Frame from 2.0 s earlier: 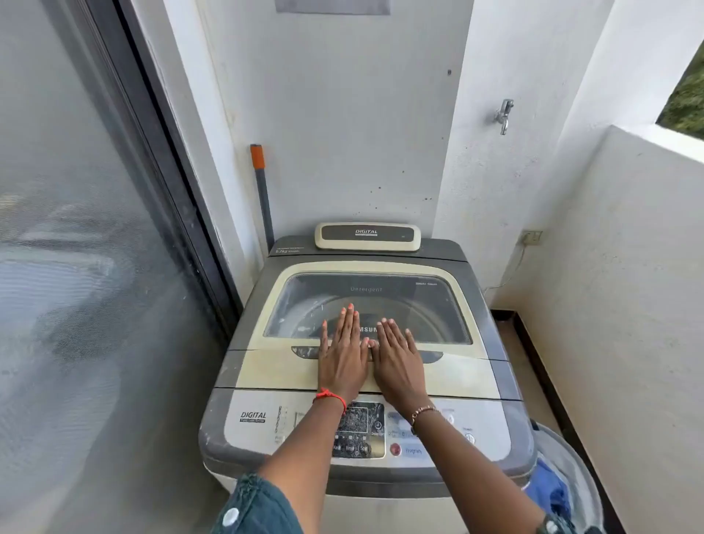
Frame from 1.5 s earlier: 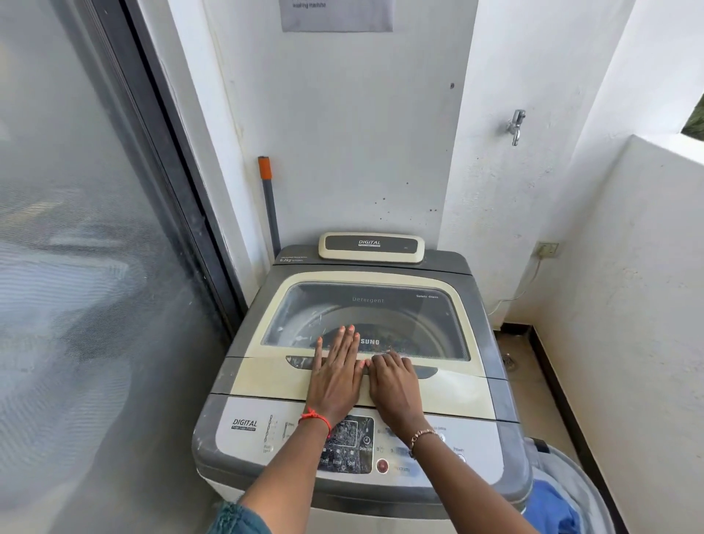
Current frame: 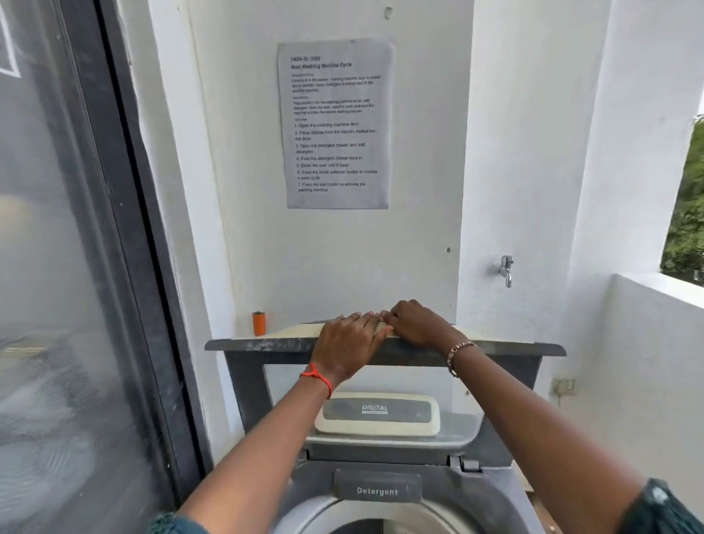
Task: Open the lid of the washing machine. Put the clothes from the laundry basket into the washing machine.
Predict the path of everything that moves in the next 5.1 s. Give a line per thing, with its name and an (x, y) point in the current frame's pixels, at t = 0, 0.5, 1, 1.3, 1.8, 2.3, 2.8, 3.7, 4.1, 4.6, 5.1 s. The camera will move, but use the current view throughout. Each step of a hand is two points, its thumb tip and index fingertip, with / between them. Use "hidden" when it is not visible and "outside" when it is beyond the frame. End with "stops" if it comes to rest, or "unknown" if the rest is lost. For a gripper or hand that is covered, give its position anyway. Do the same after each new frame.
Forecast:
washing machine lid: (380, 385) (379, 375) (378, 374) (379, 377) (376, 363) stops
left hand: (386, 324)/(373, 328) (389, 293)/(367, 310) (386, 320)/(375, 288) (385, 333)/(369, 299) (384, 418)/(368, 373) outside/(537, 480) outside outside outside outside outside
right hand: (385, 311)/(395, 329) (394, 288)/(397, 292) (394, 323)/(405, 296) (396, 334)/(407, 303) (404, 393)/(416, 352) outside/(582, 482) outside outside outside outside outside

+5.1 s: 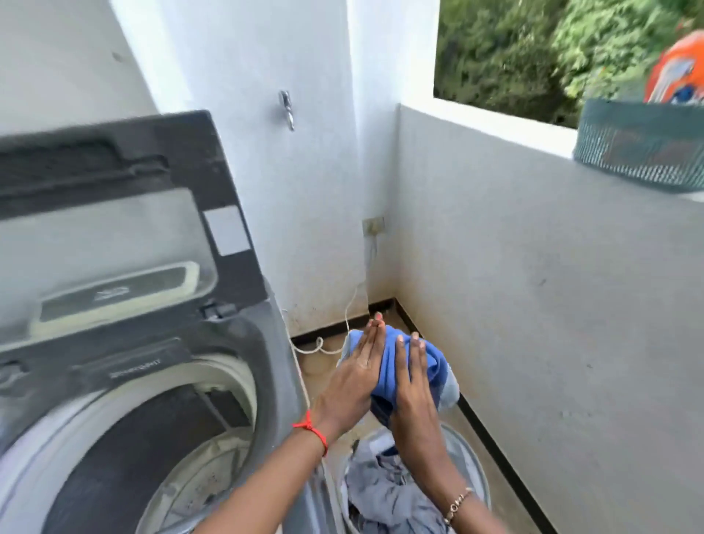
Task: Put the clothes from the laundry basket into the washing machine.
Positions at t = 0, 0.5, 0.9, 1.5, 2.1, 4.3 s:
blue and navy clothes bundle: (398, 369) (81, 184) (141, 410) (206, 463) stops
grey garment: (391, 495) (391, 495) (391, 495) (391, 495) (391, 495) (406, 455)
left hand: (356, 372)/(375, 322) outside (22, 425)/(20, 346) (156, 486)/(135, 407) (350, 348)/(340, 279) (400, 473)/(398, 424)
right hand: (385, 393)/(402, 333) (70, 214)/outside (105, 411)/(71, 345) (173, 456)/(177, 388) (372, 337)/(394, 295) (402, 512)/(410, 435)

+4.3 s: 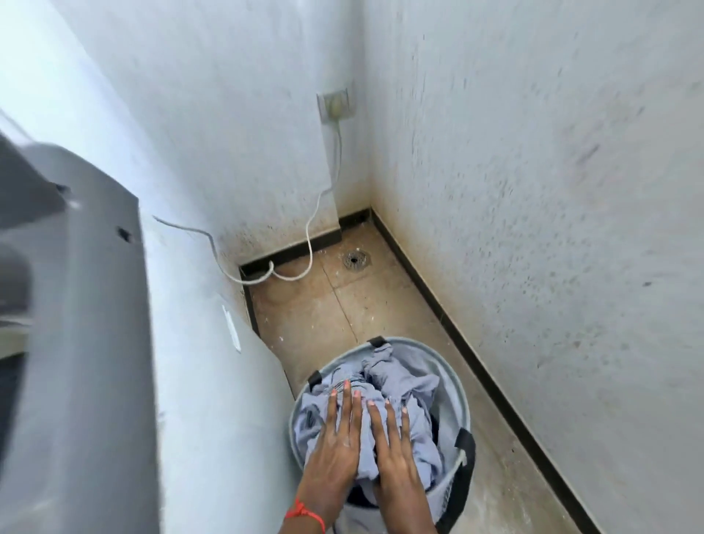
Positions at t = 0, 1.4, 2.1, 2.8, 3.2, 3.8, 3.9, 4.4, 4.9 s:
grey garment: (368, 418) hidden outside outside stops
right hand: (362, 494)/(371, 400) outside outside/(3, 436) (366, 344)/(364, 321) (396, 407)/(415, 380) (388, 441)/(402, 387) (386, 442)/(398, 386) (395, 435)/(381, 396) (400, 439)/(376, 406)

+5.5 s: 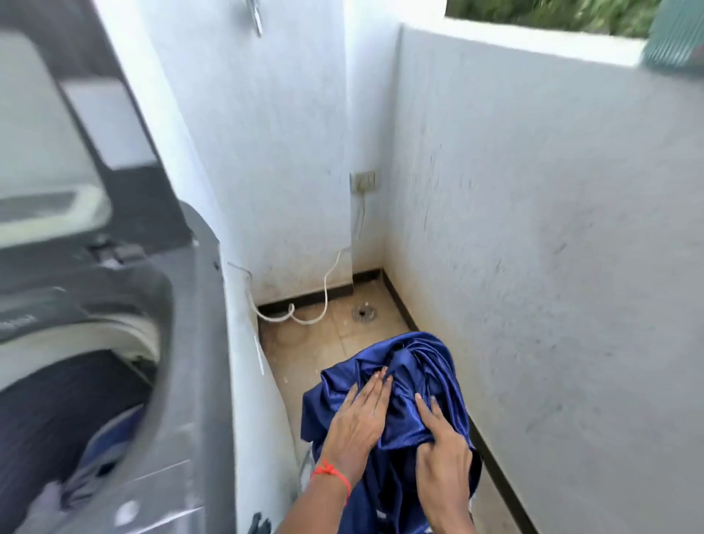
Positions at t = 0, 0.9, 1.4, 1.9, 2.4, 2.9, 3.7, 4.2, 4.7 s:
navy blue satin cloth: (394, 424) hidden outside (22, 460) stops
beige garment: outside outside outside outside outside outside (381, 492) (380, 493) (394, 449)

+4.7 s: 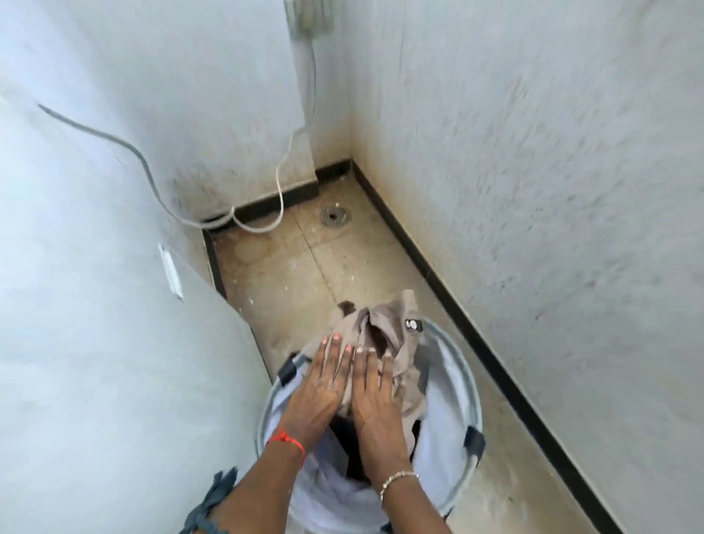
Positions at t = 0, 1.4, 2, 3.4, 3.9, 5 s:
dark brown satin cloth: (353, 451) (353, 451) (353, 451) (353, 451) (363, 419) (372, 410)

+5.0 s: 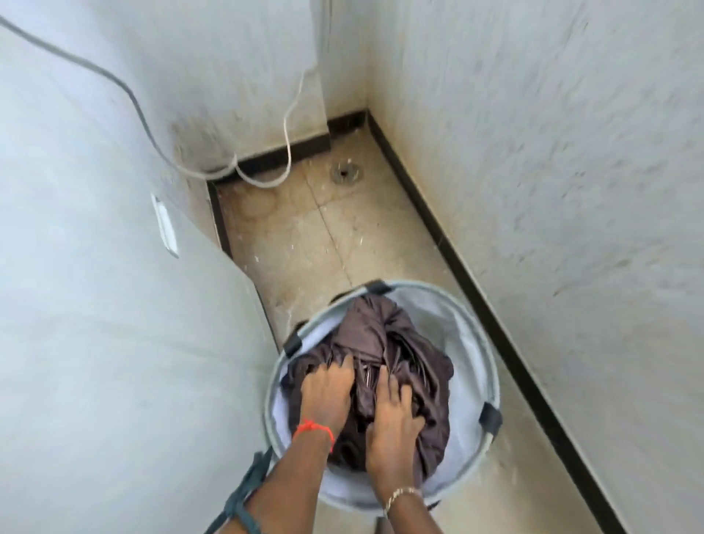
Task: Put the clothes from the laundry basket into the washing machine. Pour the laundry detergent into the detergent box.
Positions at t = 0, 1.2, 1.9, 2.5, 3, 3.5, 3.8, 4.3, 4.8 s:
dark brown satin cloth: (372, 380) hidden outside outside outside stops

